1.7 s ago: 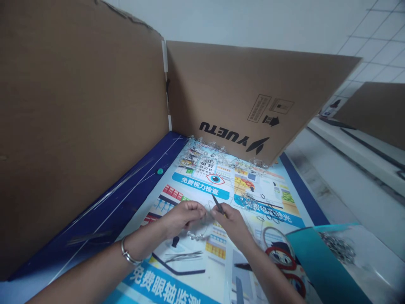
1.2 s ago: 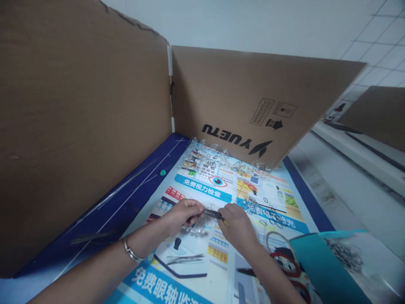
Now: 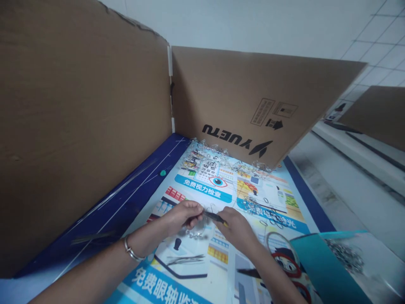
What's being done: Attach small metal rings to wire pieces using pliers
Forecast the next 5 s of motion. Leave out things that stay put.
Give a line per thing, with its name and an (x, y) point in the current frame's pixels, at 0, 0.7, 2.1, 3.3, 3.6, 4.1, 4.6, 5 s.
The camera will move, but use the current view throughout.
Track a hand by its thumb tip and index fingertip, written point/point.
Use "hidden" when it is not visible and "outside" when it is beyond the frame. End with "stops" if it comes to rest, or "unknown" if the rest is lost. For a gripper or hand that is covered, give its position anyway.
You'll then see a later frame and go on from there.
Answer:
black pliers with yellow-trimmed handles: (219, 219) (219, 219) (218, 222) (225, 212) (231, 212) (229, 215) stops
wire piece with clear beads: (197, 230) (197, 229) (197, 230) (192, 204) (191, 201) (193, 203) (195, 207) (195, 206)
left hand: (203, 206)/(201, 219) (204, 207)/(202, 218) (203, 216)/(201, 220) (188, 192)/(188, 194) (186, 189)/(187, 192) (189, 191)/(189, 194) (192, 194)/(191, 198) (192, 194)/(191, 197)
right hand: (217, 220)/(218, 225) (219, 220)/(220, 224) (214, 226)/(219, 234) (222, 213)/(224, 212) (229, 213)/(234, 215) (230, 219)/(233, 221) stops

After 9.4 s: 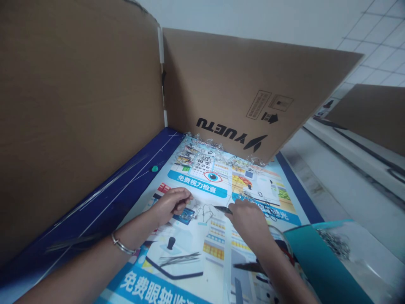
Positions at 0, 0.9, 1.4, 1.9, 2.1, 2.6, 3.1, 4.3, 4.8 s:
black pliers with yellow-trimmed handles: (227, 210) (222, 216) (225, 213) (230, 214) (230, 216) (231, 213) (228, 212) (229, 211) (217, 211)
right hand: (229, 214)/(234, 214) (228, 217)/(231, 220) (229, 217)/(233, 217) (235, 218)/(239, 219) (234, 219)/(239, 220) (235, 216)/(239, 215) (237, 212)/(237, 217) (236, 210)/(238, 216) (211, 214)/(212, 214)

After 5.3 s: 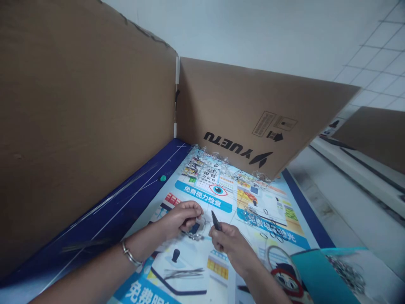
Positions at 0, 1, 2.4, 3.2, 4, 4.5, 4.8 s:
wire piece with clear beads: (197, 232) (201, 228) (199, 235) (195, 240) (206, 226) (207, 228) (203, 230)
left hand: (201, 212)/(201, 215) (203, 214)/(201, 219) (201, 206)/(202, 217) (204, 214)/(199, 224) (203, 215)/(203, 219) (205, 218)/(206, 220) (204, 220)/(204, 224)
right hand: (212, 231)/(212, 237) (218, 225)/(218, 229) stops

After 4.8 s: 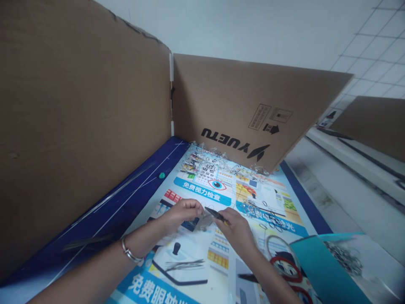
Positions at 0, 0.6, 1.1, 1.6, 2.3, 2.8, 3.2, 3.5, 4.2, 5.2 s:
wire piece with clear beads: (202, 222) (198, 228) (200, 224) (202, 221) (199, 225) (197, 226) (197, 226) stops

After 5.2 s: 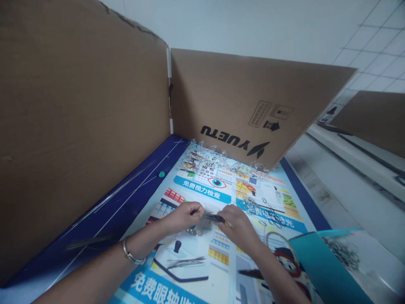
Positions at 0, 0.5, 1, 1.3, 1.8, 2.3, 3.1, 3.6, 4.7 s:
left hand: (199, 218)/(199, 221) (198, 218)/(198, 220) (197, 218)/(198, 220) (199, 217)/(199, 220) (199, 218)/(199, 221) (199, 216)/(200, 220) (199, 216)/(199, 220) (200, 215)/(199, 219) (198, 211)/(199, 212)

